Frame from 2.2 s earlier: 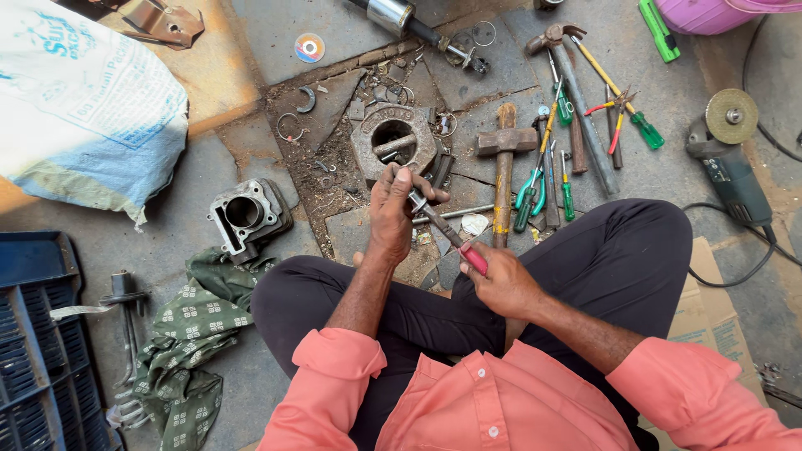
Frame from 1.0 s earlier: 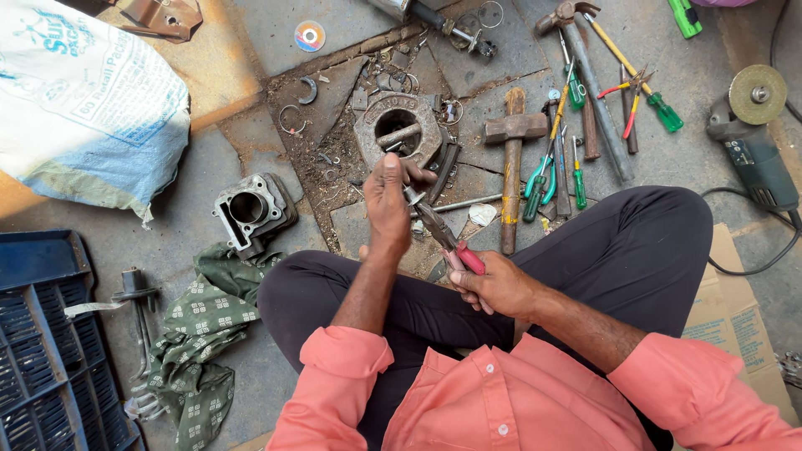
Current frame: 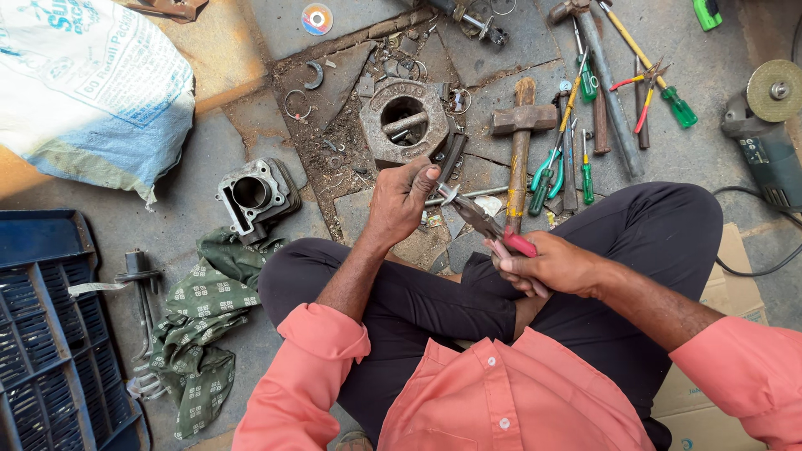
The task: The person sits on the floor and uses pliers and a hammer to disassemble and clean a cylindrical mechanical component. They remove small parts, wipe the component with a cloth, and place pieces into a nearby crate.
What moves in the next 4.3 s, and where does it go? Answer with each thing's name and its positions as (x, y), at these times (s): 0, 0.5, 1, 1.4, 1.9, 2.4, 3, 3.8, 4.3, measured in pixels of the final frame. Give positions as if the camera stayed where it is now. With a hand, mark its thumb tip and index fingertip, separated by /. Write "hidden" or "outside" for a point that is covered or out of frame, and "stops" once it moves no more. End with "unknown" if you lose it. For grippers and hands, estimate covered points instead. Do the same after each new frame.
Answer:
pliers with red and pink handles: (500, 238) (492, 249) (492, 249) (485, 249) (481, 243) (515, 216) (529, 201) (460, 240) (462, 237)
small dark component with silver sleeve: (439, 190) (436, 189) (439, 189) (429, 181) (432, 175) (430, 166) (422, 165) (409, 169) (413, 170)
left hand: (434, 168)/(433, 183) (409, 171)/(446, 176) (430, 194)/(450, 180) (425, 180)/(437, 172) (419, 170)/(433, 163) (429, 171)/(430, 159) (416, 163)/(415, 149) (398, 157)/(406, 148) (407, 160)/(413, 149)
right hand: (498, 267)/(496, 272) (502, 283)/(499, 291) (503, 285)/(499, 294) (495, 285)/(473, 288) (491, 280)/(466, 275) (507, 236)/(490, 229) (517, 215)/(501, 211) (461, 270)/(454, 284) (464, 267)/(464, 282)

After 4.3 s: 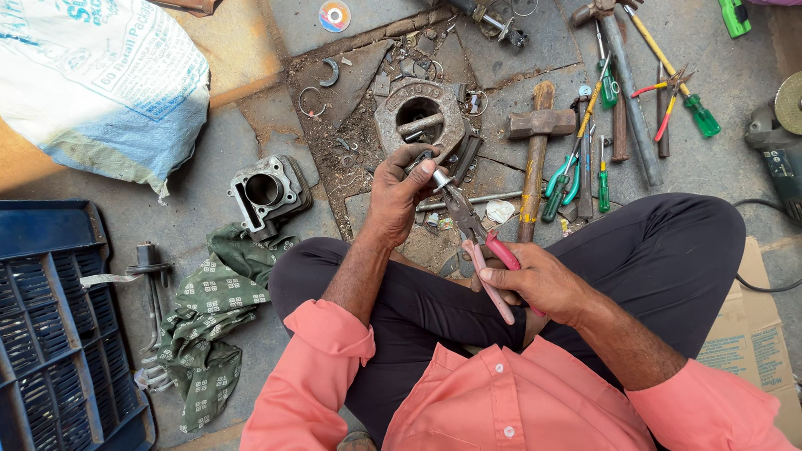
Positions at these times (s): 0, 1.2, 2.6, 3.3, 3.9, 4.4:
pliers with red and pink handles: (480, 242) (491, 239) (507, 243) (504, 236) (488, 212) (490, 213)
small dark component with silver sleeve: (434, 173) (441, 186) (445, 202) (433, 202) (418, 200) (414, 197)
left hand: (428, 163)/(434, 152) (436, 172)/(433, 179) (443, 188)/(433, 198) (407, 174)/(426, 182) (410, 156)/(415, 193) (393, 162)/(411, 191)
right hand: (481, 272)/(480, 287) (493, 272)/(490, 267) (507, 270)/(508, 253) (520, 259)/(519, 231) (520, 222)/(523, 198) (513, 220)/(521, 195)

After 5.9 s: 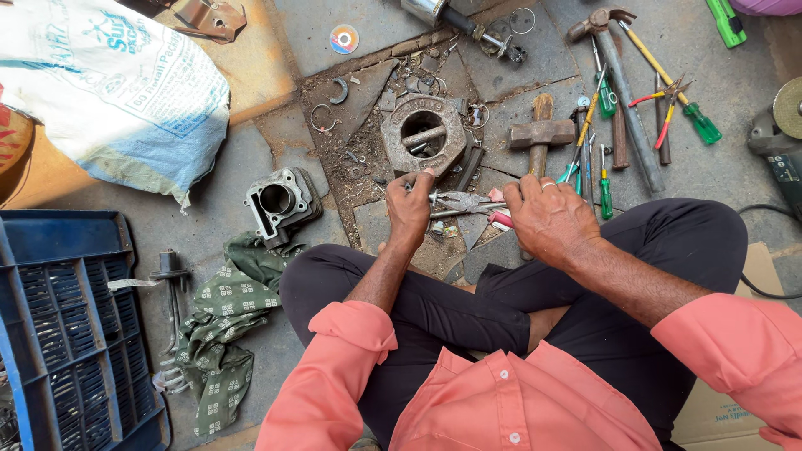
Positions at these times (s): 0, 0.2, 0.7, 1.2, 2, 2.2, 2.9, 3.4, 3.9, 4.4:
pliers with red and pink handles: (489, 208) (489, 207) (487, 206) (525, 182) (583, 172) (577, 173) (573, 176) (580, 172) (576, 185) (576, 185)
small dark component with silver sleeve: (427, 197) (425, 196) (414, 177) (405, 154) (397, 159) (382, 149) (387, 154) (391, 148) (425, 156) (494, 180)
left hand: (427, 172)/(432, 191) (401, 166)/(423, 197) (374, 165)/(412, 173) (402, 162)/(411, 162) (388, 166)/(387, 165) (380, 159)/(378, 154) (389, 164)/(378, 154) (388, 155)/(383, 153) (406, 159)/(411, 157) (457, 208)/(451, 198)
right hand: (521, 213)/(518, 192) (519, 217)/(518, 193) (509, 223)/(512, 198) (513, 200)/(522, 200) (566, 168)/(568, 171) (563, 171)/(570, 172) (565, 174)/(568, 179) (571, 172)/(575, 176) (504, 177)/(511, 166) (493, 179)/(493, 167)

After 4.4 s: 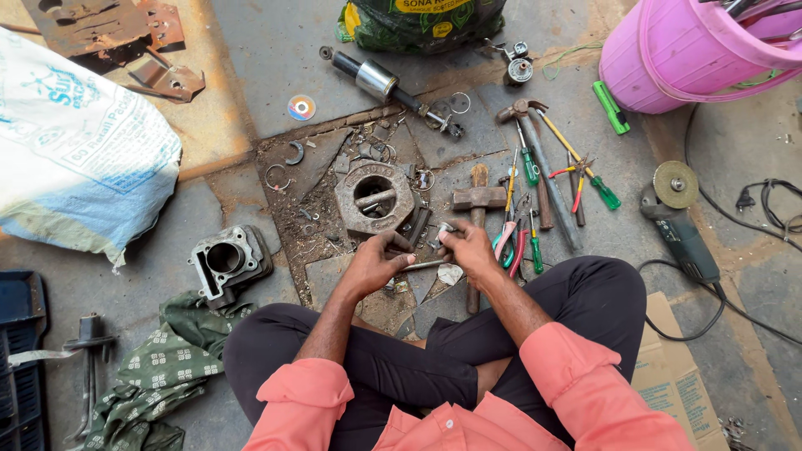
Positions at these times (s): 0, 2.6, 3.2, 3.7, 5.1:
left hand: (412, 259)/(406, 249) outside outside outside outside

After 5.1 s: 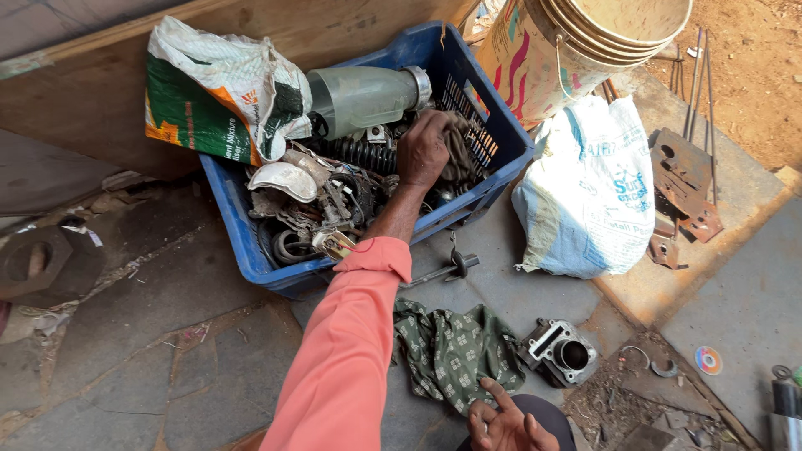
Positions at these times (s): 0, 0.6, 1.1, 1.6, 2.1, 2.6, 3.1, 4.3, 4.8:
dirty brown rag: (457, 144) (405, 143) (388, 143) stops
whitish curved metal cover: (283, 180) (283, 180) (283, 180) (283, 180) (283, 180) (283, 180) (283, 180) (283, 180) (265, 81)
left hand: (440, 132)/(447, 129) (440, 170)/(459, 161) (434, 197)/(446, 179) (440, 189)/(445, 180) (426, 185)/(434, 167) (430, 172)/(427, 152) (393, 297)/(388, 284) (341, 300)/(322, 272) (338, 301)/(316, 266)

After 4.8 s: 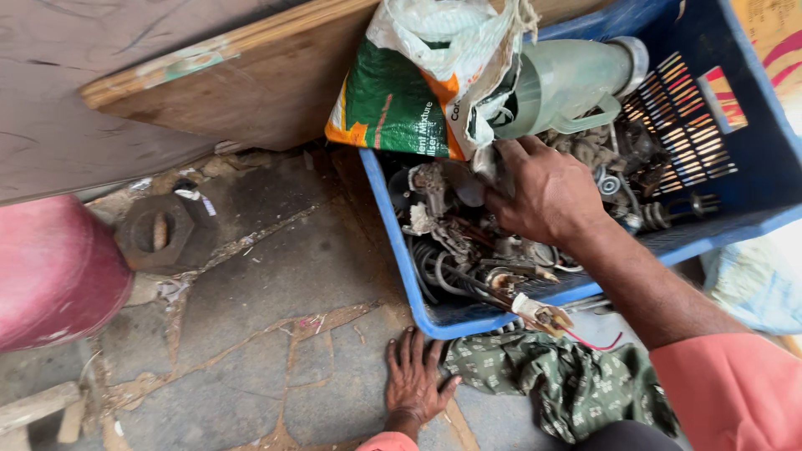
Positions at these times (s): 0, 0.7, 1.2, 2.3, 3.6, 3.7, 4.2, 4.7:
whitish curved metal cover: (482, 169) (521, 168) (540, 163) stops
left hand: (460, 377)/(437, 333) (463, 392)/(443, 347) (472, 409)/(447, 366) (465, 422)/(437, 387) (464, 423)/(430, 392) (465, 422)/(431, 389) (479, 424)/(462, 374) (527, 370)/(517, 332)
right hand: (486, 198)/(500, 146) (535, 198)/(548, 149) (625, 224)/(626, 213) (719, 165)/(747, 189) (631, 242)/(633, 242) (639, 238)/(637, 237) outside outside

